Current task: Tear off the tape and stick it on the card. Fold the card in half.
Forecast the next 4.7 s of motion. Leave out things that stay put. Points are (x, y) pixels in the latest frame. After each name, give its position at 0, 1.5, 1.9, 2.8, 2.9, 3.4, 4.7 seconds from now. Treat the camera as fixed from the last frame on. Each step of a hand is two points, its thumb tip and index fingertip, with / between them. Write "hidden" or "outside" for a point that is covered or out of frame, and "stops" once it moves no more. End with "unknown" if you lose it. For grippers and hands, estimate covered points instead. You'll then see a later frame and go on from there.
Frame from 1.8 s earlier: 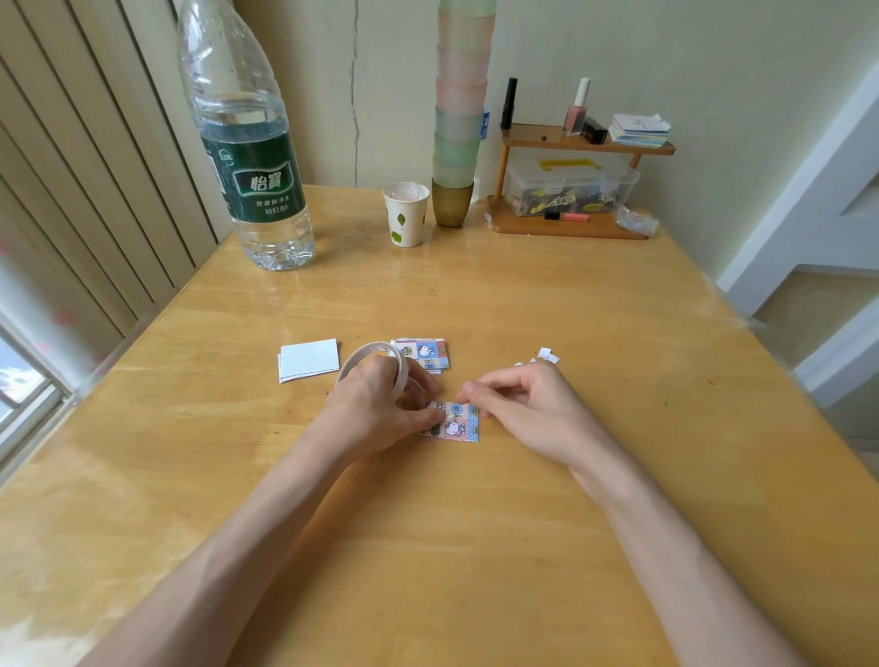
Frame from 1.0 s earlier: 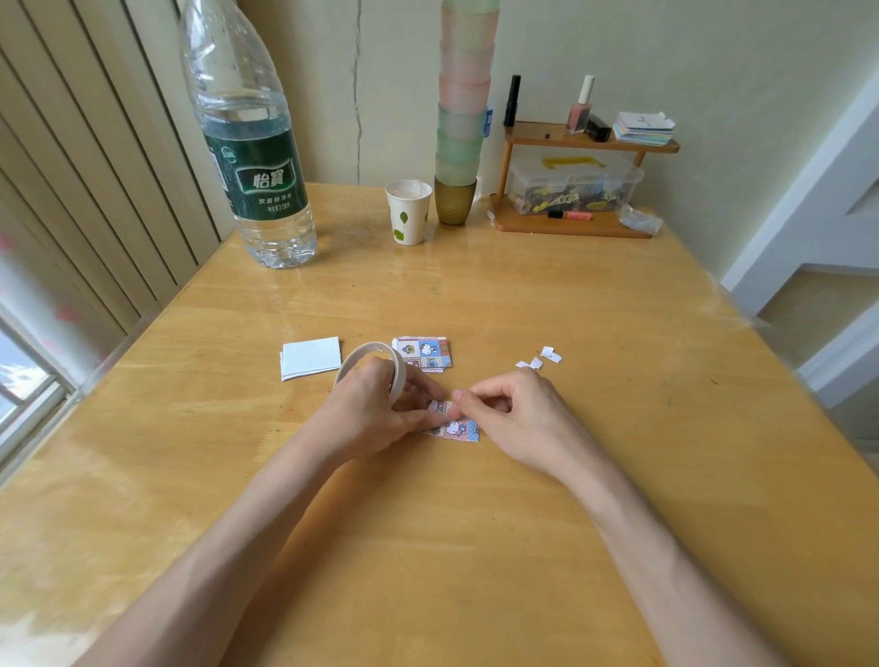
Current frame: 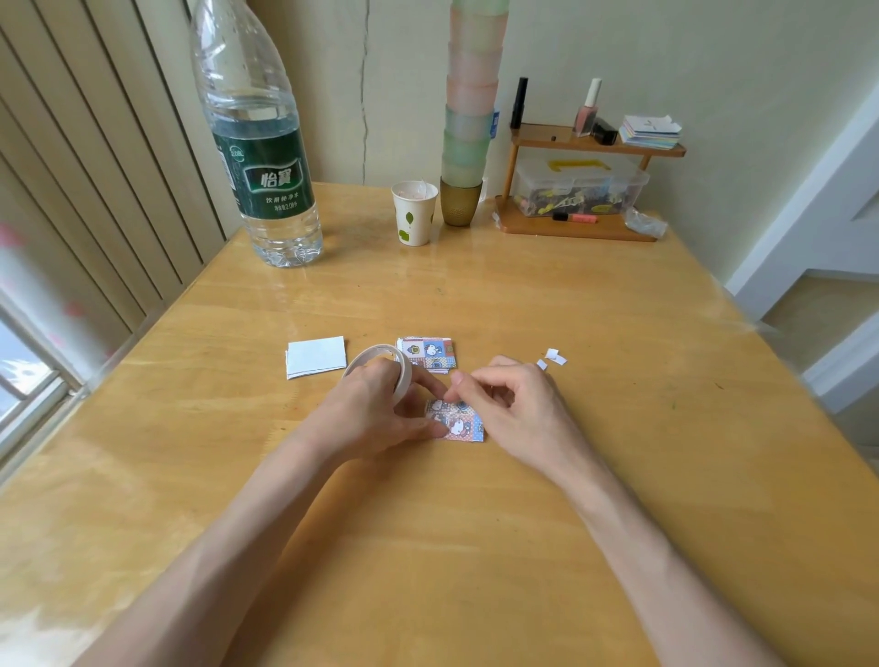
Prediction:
white tape roll: (378, 373) (379, 374) (374, 371) (339, 335) (338, 335) (344, 340) (376, 367)
cartoon-printed card with white back: (427, 353) (427, 353) (428, 353) (469, 373) (465, 396) (453, 417) (455, 421)
left hand: (445, 424)/(439, 401) (444, 425)/(438, 404) (451, 418)/(431, 405) (399, 354)/(399, 349) (399, 355)/(399, 350) (402, 368)/(403, 358) (432, 411)/(428, 409)
right hand: (457, 373)/(446, 401) (463, 379)/(457, 416) (449, 369)/(446, 353) (487, 349)/(478, 347) (478, 371)/(474, 370) (463, 392)/(461, 398) (464, 396)/(460, 404)

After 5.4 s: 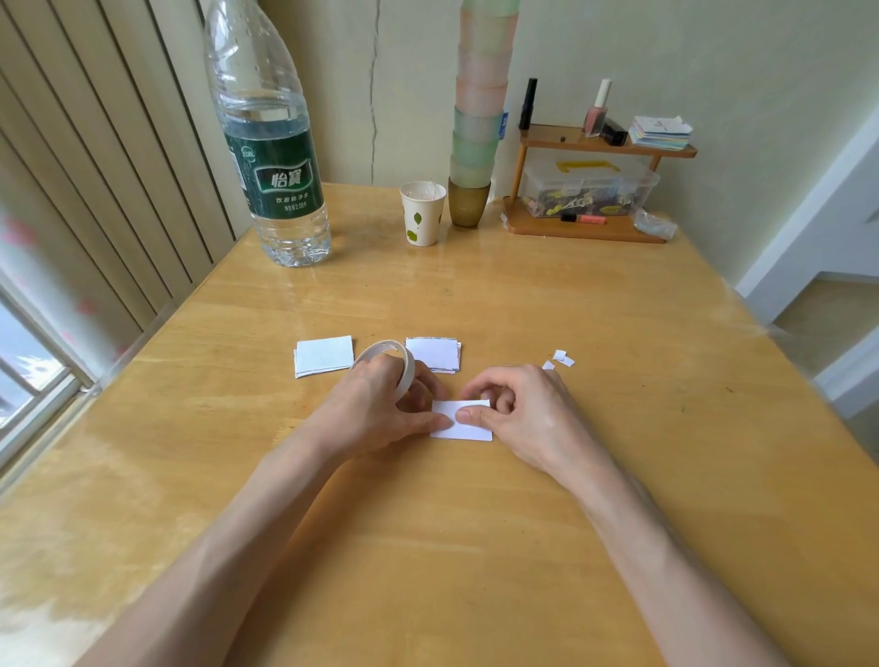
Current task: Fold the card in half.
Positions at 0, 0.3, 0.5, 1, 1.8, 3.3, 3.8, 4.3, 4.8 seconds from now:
white tape roll: (386, 367) (386, 370) (387, 368) (395, 363) (401, 356) (398, 353) (393, 349) (386, 346) (383, 344)
cartoon-printed card with white back: (461, 419) (462, 421) (461, 420) (464, 400) (470, 369) (464, 365) (458, 363) stops
left hand: (449, 419)/(437, 402) (448, 418)/(440, 398) (449, 417)/(439, 399) (454, 390)/(431, 401) (467, 363)/(452, 381) (456, 356)/(440, 380) (454, 350)/(440, 377) (446, 344)/(433, 370) (441, 345)/(433, 370)
right hand: (457, 411)/(463, 400) (456, 413)/(461, 394) (453, 429)/(459, 401) (465, 396)/(467, 374) (475, 361)/(475, 374) (471, 354)/(475, 373) (466, 362)/(478, 369) (466, 359)/(475, 374) (469, 357)/(477, 364)

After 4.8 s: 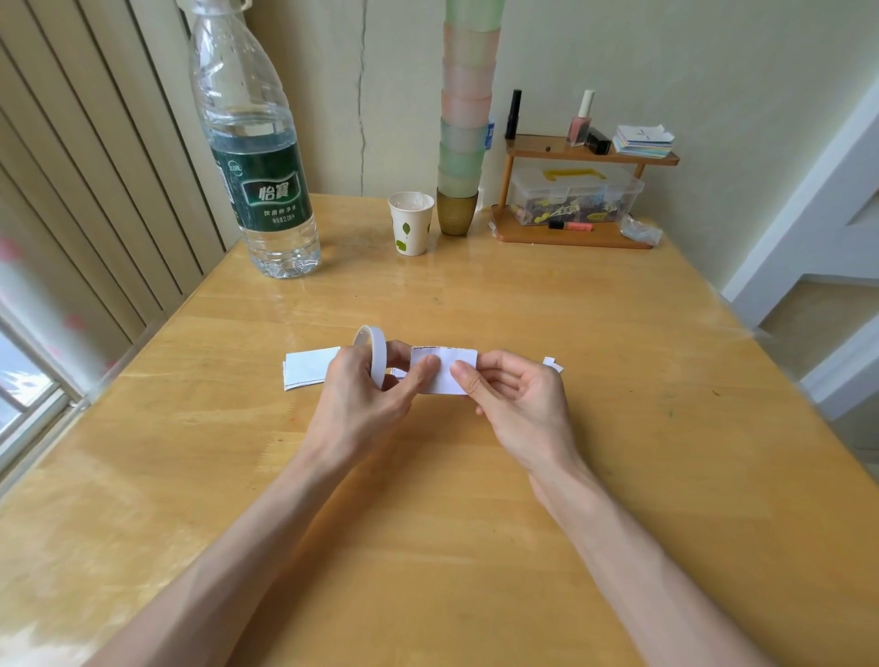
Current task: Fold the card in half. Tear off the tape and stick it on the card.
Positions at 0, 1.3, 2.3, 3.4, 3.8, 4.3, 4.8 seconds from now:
white tape roll: (371, 355) (259, 315) (362, 350) (465, 365) (464, 371) (453, 356) (452, 352)
cartoon-printed card with white back: (444, 371) (313, 365) stops
left hand: (429, 355)/(421, 381) (329, 305)/(322, 296) (435, 379)/(425, 374) (468, 396)/(490, 376) (481, 410)/(497, 366) (463, 403)/(482, 381) (462, 397)/(475, 388)
right hand: (456, 367)/(465, 373) (387, 356)/(396, 333) (436, 352)/(435, 344) (482, 354)/(476, 336) (496, 340)/(484, 340) (472, 377)/(479, 328) (475, 375)/(486, 333)

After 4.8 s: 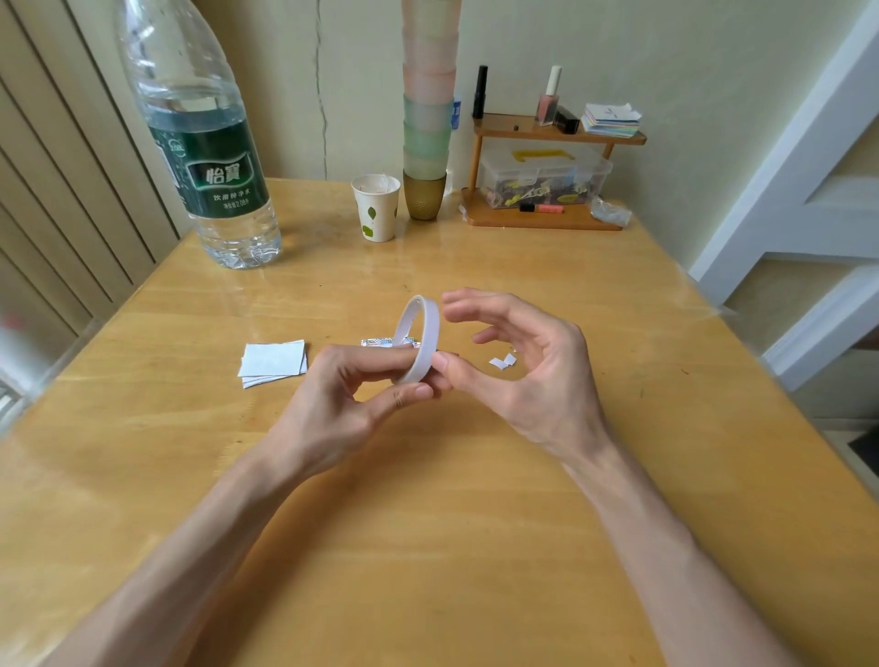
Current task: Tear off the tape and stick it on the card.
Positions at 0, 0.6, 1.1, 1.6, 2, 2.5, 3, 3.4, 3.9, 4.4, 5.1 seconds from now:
white tape roll: (418, 340) (405, 343) (406, 344) (408, 342) (406, 344) (401, 353) (396, 351) (397, 350) (394, 360) (391, 360) (407, 404)
left hand: (430, 387)/(443, 377) (429, 389)/(442, 383) (429, 367)/(431, 399) (426, 361)/(417, 396) (420, 354)/(419, 385) (419, 353)/(420, 388) (408, 351)/(410, 387) (406, 348)/(420, 374) (409, 362)/(421, 386) (406, 352)/(408, 396) (425, 374)/(450, 444)
right hand: (443, 364)/(453, 319) (437, 359)/(440, 331) (432, 359)/(445, 311) (443, 347)/(446, 343) (431, 354)/(447, 305) (435, 353)/(437, 349) (425, 364)/(423, 341) (423, 357)/(440, 296) (423, 366)/(428, 363) (420, 359)/(419, 365) (417, 364)/(428, 314)

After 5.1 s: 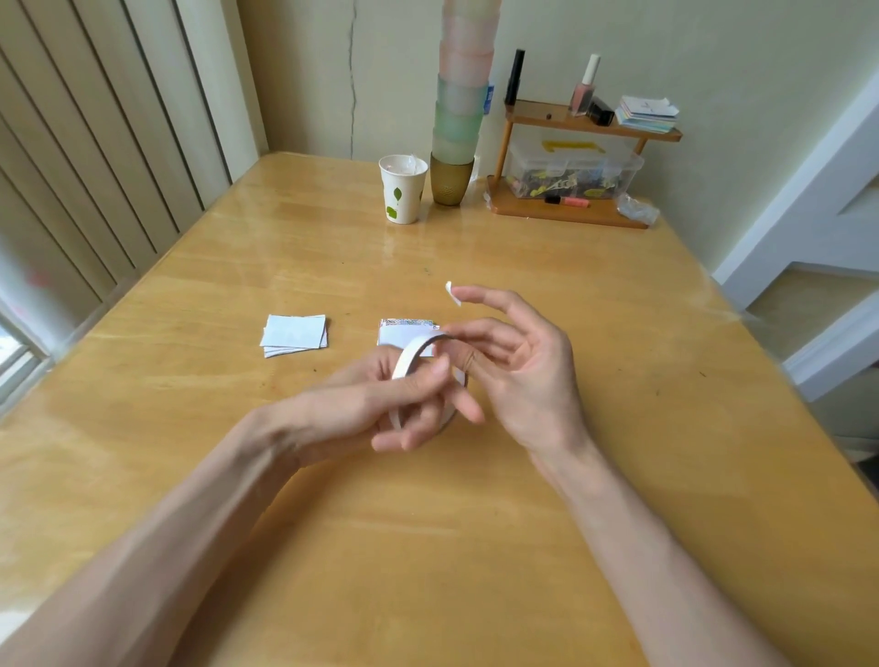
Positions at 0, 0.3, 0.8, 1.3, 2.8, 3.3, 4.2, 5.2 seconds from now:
white tape roll: (429, 382) (343, 310) (358, 320) (354, 317) (374, 325) (385, 332) stops
small piece of white tape: (452, 293) (467, 311) (452, 331) (450, 337) (458, 324) (466, 321) (469, 312) (468, 312)
left hand: (451, 353)/(468, 425) (410, 292)/(425, 316) (442, 332)/(443, 331) (442, 331)/(439, 336) (416, 323)/(440, 334) (428, 336)/(462, 326) (426, 343)/(469, 318) (426, 343)/(469, 314)
right hand: (440, 345)/(455, 296) (475, 342)/(463, 316) (462, 354)/(452, 337) (456, 359)/(444, 340) (481, 320)/(485, 320) (466, 331)/(471, 335) (472, 325)/(471, 327) (476, 326)/(472, 326)

